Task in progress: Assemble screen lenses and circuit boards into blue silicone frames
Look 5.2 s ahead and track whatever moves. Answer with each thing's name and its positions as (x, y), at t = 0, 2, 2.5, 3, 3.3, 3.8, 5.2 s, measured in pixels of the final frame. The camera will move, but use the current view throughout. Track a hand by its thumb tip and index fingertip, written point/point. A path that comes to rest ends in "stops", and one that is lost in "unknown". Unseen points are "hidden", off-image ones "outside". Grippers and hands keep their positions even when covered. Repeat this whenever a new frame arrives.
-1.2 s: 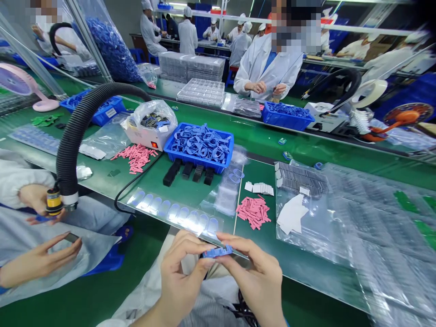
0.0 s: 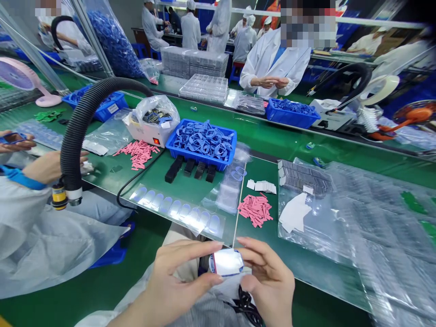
blue silicone frame with screen: (226, 263) hidden hidden (247, 266) (247, 268) (245, 259) (242, 255)
small green circuit board: hidden outside (383, 250) (264, 251) (262, 253) (260, 263) (245, 257)
right hand: (236, 271)/(239, 240) outside (406, 264)/(393, 258) (281, 268)/(272, 252) (275, 261)/(268, 241) (266, 278)/(259, 250) (260, 268)/(251, 250)

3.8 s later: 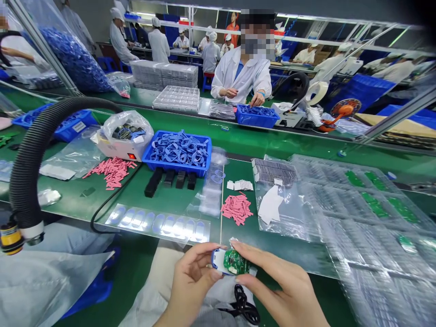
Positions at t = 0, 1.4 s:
small green circuit board: (236, 263) (226, 260)
right hand: (241, 276)/(235, 250) (239, 267)/(229, 252)

